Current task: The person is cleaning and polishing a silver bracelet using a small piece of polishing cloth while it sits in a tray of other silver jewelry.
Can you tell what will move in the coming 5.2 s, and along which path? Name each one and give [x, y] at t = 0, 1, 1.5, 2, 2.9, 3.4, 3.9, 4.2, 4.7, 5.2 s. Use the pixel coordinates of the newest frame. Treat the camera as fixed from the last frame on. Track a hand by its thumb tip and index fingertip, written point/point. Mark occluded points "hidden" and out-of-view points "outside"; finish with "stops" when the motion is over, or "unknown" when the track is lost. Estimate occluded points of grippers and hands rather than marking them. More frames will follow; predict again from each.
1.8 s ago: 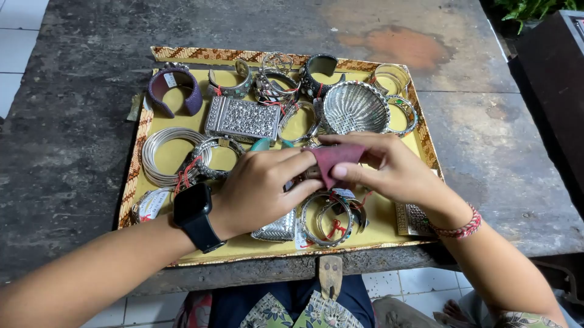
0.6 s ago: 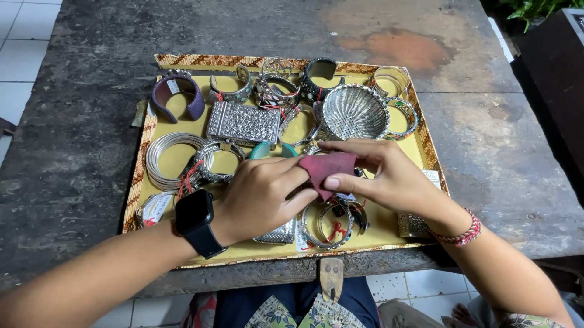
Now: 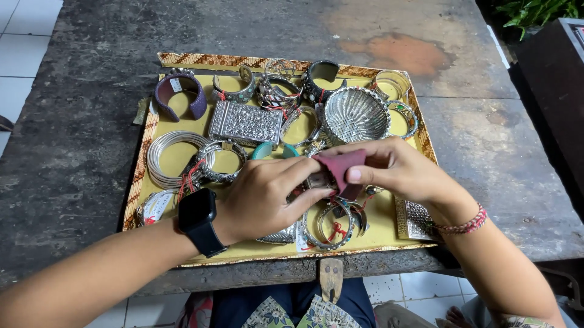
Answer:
maroon polishing cloth: [343, 169] [350, 161] [357, 161] [345, 167] [347, 172] [366, 136] [353, 157] [344, 160] [342, 164] [351, 179]
silver beaded watch bracelet: [318, 180] [327, 176] [337, 180] [338, 190] [338, 191] [329, 153] [315, 152] [312, 173] [312, 180] [320, 181]
left hand: [330, 189]/[325, 174] [328, 185]/[324, 169] [327, 186]/[332, 174] [328, 193]/[332, 186] [327, 194]/[338, 181] [316, 170]/[313, 153] [311, 157]/[309, 165] [319, 175]/[332, 157] [319, 168]/[331, 157] [322, 175]/[330, 169]
right hand: [345, 179]/[326, 158] [353, 170]/[330, 149] [357, 166]/[340, 152] [353, 169]/[336, 158] [352, 178]/[337, 173] [365, 136]/[354, 141] [357, 157]/[350, 148] [342, 160]/[340, 163] [347, 165]/[336, 168] [346, 173]/[332, 171]

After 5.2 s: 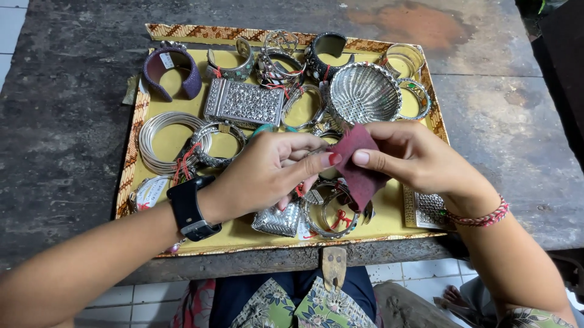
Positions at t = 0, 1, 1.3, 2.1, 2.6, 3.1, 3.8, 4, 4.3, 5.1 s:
maroon polishing cloth: [360, 165] [358, 150] [345, 162] [358, 145] [358, 149] [346, 162] [341, 160] [352, 150] [344, 161] [359, 149]
silver beaded watch bracelet: [327, 168] [324, 136] [314, 164] [319, 149] [319, 159] [313, 166] [325, 165] [328, 165] [319, 169] [324, 158]
left hand: [329, 161]/[337, 154] [311, 137]/[327, 128] [323, 161]/[338, 149] [326, 160]/[334, 138] [331, 171]/[335, 147] [326, 174]/[332, 159] [327, 179]/[331, 170] [335, 173]/[328, 165] [330, 178]/[332, 167] [330, 166]/[335, 145]
right hand: [355, 159]/[339, 156] [356, 140]/[354, 161] [344, 157]/[354, 165] [362, 156]/[351, 153] [361, 160]/[349, 155] [347, 172]/[376, 170] [341, 160]/[374, 170] [355, 150]/[373, 168] [346, 157]/[371, 174] [362, 156]/[359, 169]

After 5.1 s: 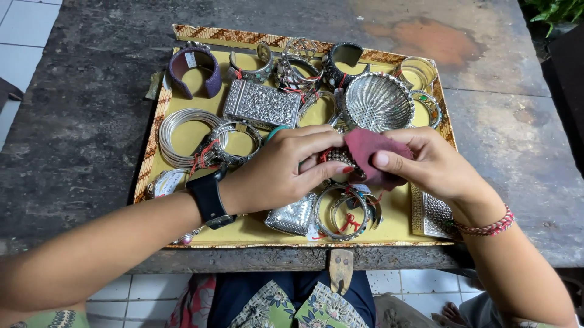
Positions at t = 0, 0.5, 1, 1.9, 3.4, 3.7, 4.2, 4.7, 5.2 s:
maroon polishing cloth: [372, 154] [367, 170] [365, 169] [367, 169] [382, 137] [377, 159] [373, 159] [374, 175] [366, 179]
silver beaded watch bracelet: [339, 159] [350, 183] [350, 186] hidden [342, 125] [338, 149] [337, 149] [343, 157] [337, 161]
left hand: [346, 168]/[350, 148] [350, 192]/[353, 174] [348, 192]/[353, 182] [346, 184]/[347, 176] [324, 127]/[335, 129] [342, 156]/[346, 146] [333, 142]/[341, 145] [335, 148]/[345, 158] [334, 164]/[336, 149]
right hand: [375, 160]/[370, 173] [367, 170]/[371, 188] [368, 182]/[374, 192] [359, 174]/[360, 182] [370, 136]/[363, 140] [365, 142]/[360, 146] [354, 143]/[355, 139] [362, 155]/[366, 151] [354, 161]/[366, 154]

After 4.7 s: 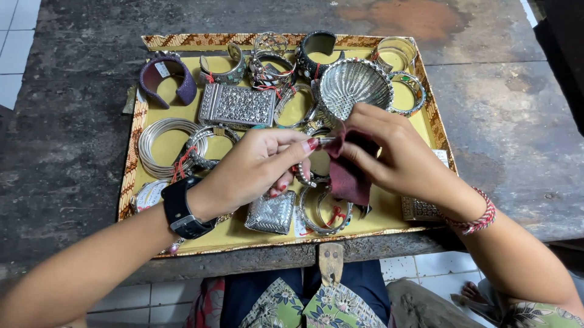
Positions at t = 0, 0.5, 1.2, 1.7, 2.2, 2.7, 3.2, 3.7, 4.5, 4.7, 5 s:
silver beaded watch bracelet: [318, 151] [312, 156] [319, 139] [323, 142] [328, 145] [329, 145] [330, 145] [326, 146] [317, 166] stops
left hand: [306, 143]/[322, 152] [308, 160]/[312, 144] [309, 151]/[313, 130] [316, 159]/[322, 128] [321, 166]/[322, 130] [321, 165]/[324, 130] [324, 167]/[325, 133] [321, 167]/[325, 134] [333, 181]/[334, 155] stops
right hand: [335, 147]/[341, 143] [329, 154]/[341, 145] [338, 143]/[337, 130] [340, 146]/[343, 131] [347, 150]/[345, 131] [348, 144]/[346, 132] [349, 148]/[346, 132] [342, 153]/[343, 136] [342, 153]/[363, 149] [344, 170]/[353, 150] [342, 153]/[357, 154]

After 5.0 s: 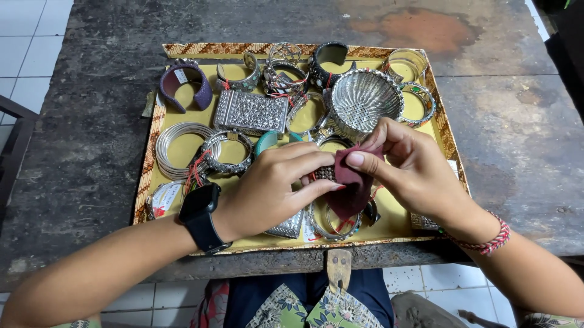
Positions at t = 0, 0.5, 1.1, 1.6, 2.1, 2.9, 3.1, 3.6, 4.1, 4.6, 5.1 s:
maroon polishing cloth: [352, 180] [349, 185] [361, 165] [361, 169] [354, 160] [356, 157] [338, 144] [349, 141] [356, 164] [370, 116] [376, 107]
silver beaded watch bracelet: [325, 173] [326, 176] [327, 167] [325, 161] [323, 159] [327, 148] [319, 132] [320, 130] [328, 154] [336, 152] [329, 127]
left hand: [337, 185]/[342, 160] [339, 189]/[339, 170] [339, 181]/[337, 160] [338, 174]/[338, 150] [336, 171]/[333, 152] [329, 161]/[331, 144] [311, 142]/[316, 127] [308, 142]/[314, 124] [329, 164]/[340, 142] [331, 164]/[321, 147] [315, 141]/[320, 128]
right hand: [351, 159]/[366, 161] [352, 154]/[364, 164] [361, 132]/[367, 119] [405, 167]/[395, 174] [341, 174]/[334, 137] [344, 153]/[342, 140] [342, 132]/[323, 117] [339, 135]/[332, 117] [350, 140]/[356, 151] [396, 89]/[373, 90] [382, 117]/[382, 84]

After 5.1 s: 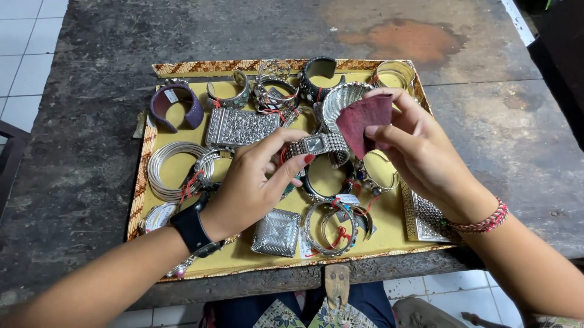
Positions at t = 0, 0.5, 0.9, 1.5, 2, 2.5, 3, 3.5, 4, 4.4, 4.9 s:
maroon polishing cloth: [364, 122] [363, 148] [353, 159] [349, 163] [358, 169] [360, 163] [350, 167] [343, 162] stops
silver beaded watch bracelet: [317, 146] [312, 147] [311, 152] [313, 160] [317, 162] [318, 164] [308, 169] [306, 163] [305, 165] [306, 172] [309, 175]
left hand: [304, 161]/[308, 146] [304, 158]/[309, 142] [307, 164]/[311, 145] [310, 171]/[313, 154] [308, 171]/[314, 157] [310, 175]/[315, 161] [312, 181]/[315, 166] [312, 171]/[317, 166] [310, 168]/[314, 162] [313, 174]/[317, 162] [318, 178]/[325, 167]
right hand: [370, 132]/[369, 100] [362, 144]/[357, 139] [345, 160]/[346, 136] [349, 161]/[338, 153] [354, 170]/[344, 170] [361, 166]/[341, 173] [351, 172]/[379, 174] [343, 167]/[343, 178] [336, 167]/[338, 176] [327, 172]/[336, 173] [343, 165]/[349, 165]

